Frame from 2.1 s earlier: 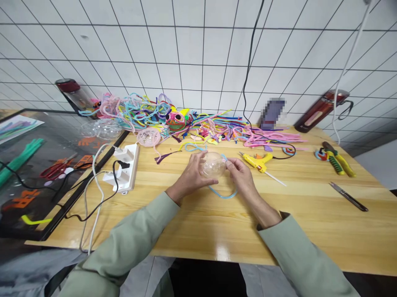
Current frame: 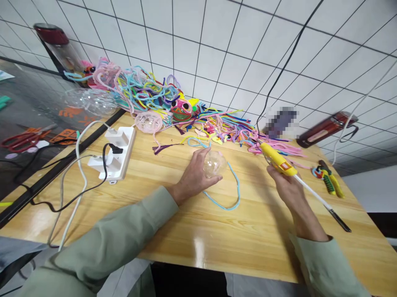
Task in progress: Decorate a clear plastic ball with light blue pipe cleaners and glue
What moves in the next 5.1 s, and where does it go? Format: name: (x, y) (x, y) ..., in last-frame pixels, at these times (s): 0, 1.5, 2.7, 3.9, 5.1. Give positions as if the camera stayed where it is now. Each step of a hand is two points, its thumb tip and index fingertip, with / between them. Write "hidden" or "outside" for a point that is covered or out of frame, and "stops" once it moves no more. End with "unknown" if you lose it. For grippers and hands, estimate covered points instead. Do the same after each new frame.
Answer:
yellow hot glue gun: (278, 161) (247, 176) (246, 177) stops
right hand: (267, 167)/(266, 159) (243, 185)/(235, 180) (241, 186)/(236, 185) (240, 185)/(234, 182) (240, 186)/(234, 187)

